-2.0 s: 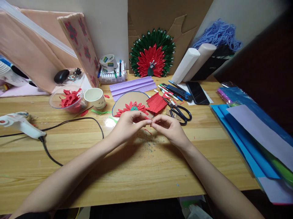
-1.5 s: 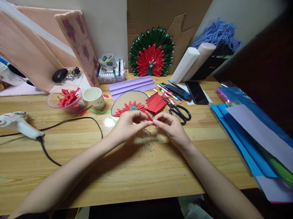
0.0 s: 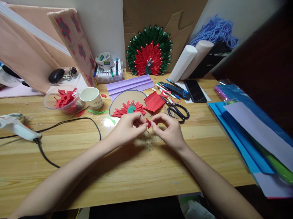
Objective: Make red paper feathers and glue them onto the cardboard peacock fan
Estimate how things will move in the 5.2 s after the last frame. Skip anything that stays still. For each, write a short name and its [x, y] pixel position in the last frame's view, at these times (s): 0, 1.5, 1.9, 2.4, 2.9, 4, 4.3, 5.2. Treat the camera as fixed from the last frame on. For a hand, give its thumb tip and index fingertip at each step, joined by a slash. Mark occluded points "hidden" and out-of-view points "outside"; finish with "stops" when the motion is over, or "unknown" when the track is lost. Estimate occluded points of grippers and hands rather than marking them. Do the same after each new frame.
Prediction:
left hand: [149, 125]/[145, 128] [148, 118]/[145, 121] [146, 115]/[143, 119] [149, 119]/[147, 121] stops

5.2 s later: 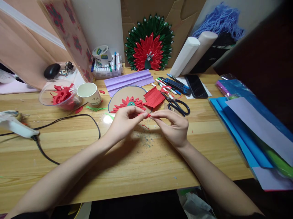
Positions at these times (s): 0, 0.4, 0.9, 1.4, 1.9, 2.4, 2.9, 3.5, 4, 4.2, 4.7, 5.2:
left hand: [150, 114]/[148, 116] [149, 113]/[148, 116] [150, 114]/[148, 117] [152, 116]/[150, 115] [153, 120]/[147, 114] [152, 118]/[149, 115] [149, 112]/[146, 112] [148, 115]/[149, 116] [148, 116]/[150, 116] [148, 116]/[150, 116] [148, 113]/[145, 112] [145, 111]/[146, 108]
right hand: [153, 118]/[151, 116] [155, 118]/[151, 115] [154, 120]/[150, 116] [154, 119]/[150, 116] [153, 119]/[152, 116] [154, 119]/[153, 115] [155, 118]/[153, 115] [155, 117]/[153, 114] [155, 117]/[152, 115] [154, 118]/[153, 115] [153, 116]/[156, 112] [153, 114]/[158, 112]

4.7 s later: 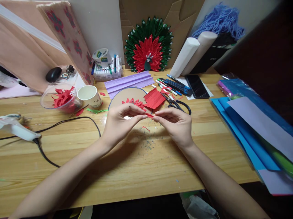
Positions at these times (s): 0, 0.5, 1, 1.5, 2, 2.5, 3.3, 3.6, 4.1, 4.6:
small red paper feather: [150, 116] [149, 114] [149, 116] [149, 116] [147, 117] [148, 116] [146, 116] [147, 116] [145, 116] [142, 120]
left hand: [148, 115]/[145, 114] [145, 113]/[145, 110] [144, 117]/[148, 114] [144, 117]/[148, 116] [141, 114]/[143, 116] [148, 115]/[144, 114] [147, 114]/[141, 112] [148, 115]/[143, 111] [147, 119]/[143, 111] [140, 118]/[140, 128]
right hand: [153, 118]/[156, 114] [153, 116]/[158, 113] [153, 116]/[156, 114] [153, 116]/[156, 114] [151, 118]/[155, 116] [150, 118]/[154, 116] [151, 119]/[149, 116] [152, 119]/[149, 118] [150, 119]/[149, 116] [151, 125]/[144, 124]

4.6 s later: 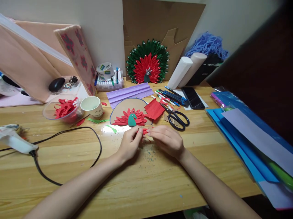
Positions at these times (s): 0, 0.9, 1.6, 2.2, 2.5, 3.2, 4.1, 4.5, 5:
left hand: [143, 129]/[142, 139] [146, 131]/[146, 130] [146, 131]/[147, 130] [146, 131]/[148, 130] [144, 132]/[148, 130] [147, 132]/[146, 129] [144, 128]/[142, 126] stops
right hand: [154, 136]/[147, 135] [151, 129]/[149, 129] [151, 129]/[150, 128] [152, 131]/[151, 127] [151, 132]/[150, 129] [153, 130]/[151, 130] [153, 131]/[148, 131] [151, 132]/[147, 132] [151, 133]/[147, 131]

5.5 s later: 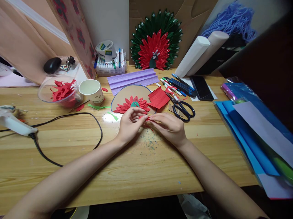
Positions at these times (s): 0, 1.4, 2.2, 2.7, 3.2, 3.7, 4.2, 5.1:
left hand: [149, 117]/[143, 113] [151, 119]/[146, 114] [150, 118]/[146, 114] [145, 114]/[142, 113] [145, 115]/[143, 113] [149, 117]/[144, 113] [143, 112]/[139, 111] [149, 117]/[146, 110]
right hand: [152, 123]/[148, 120] [154, 121]/[153, 121] [154, 122]/[152, 122] [156, 120]/[156, 121] [157, 120]/[157, 122] [156, 122]/[152, 124] [157, 120]/[155, 122] [158, 120]/[157, 122]

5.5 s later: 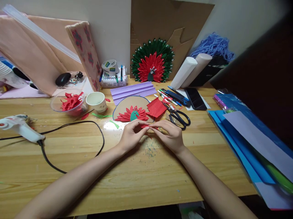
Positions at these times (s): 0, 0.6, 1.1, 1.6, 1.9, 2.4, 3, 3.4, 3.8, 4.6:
left hand: [149, 128]/[149, 125] [149, 126]/[148, 125] [149, 128]/[148, 125] [150, 128]/[148, 126] [150, 128]/[148, 127] [149, 126]/[147, 123] [145, 124]/[144, 123] [145, 123]/[144, 123] [145, 123]/[144, 123] [147, 125]/[147, 122]

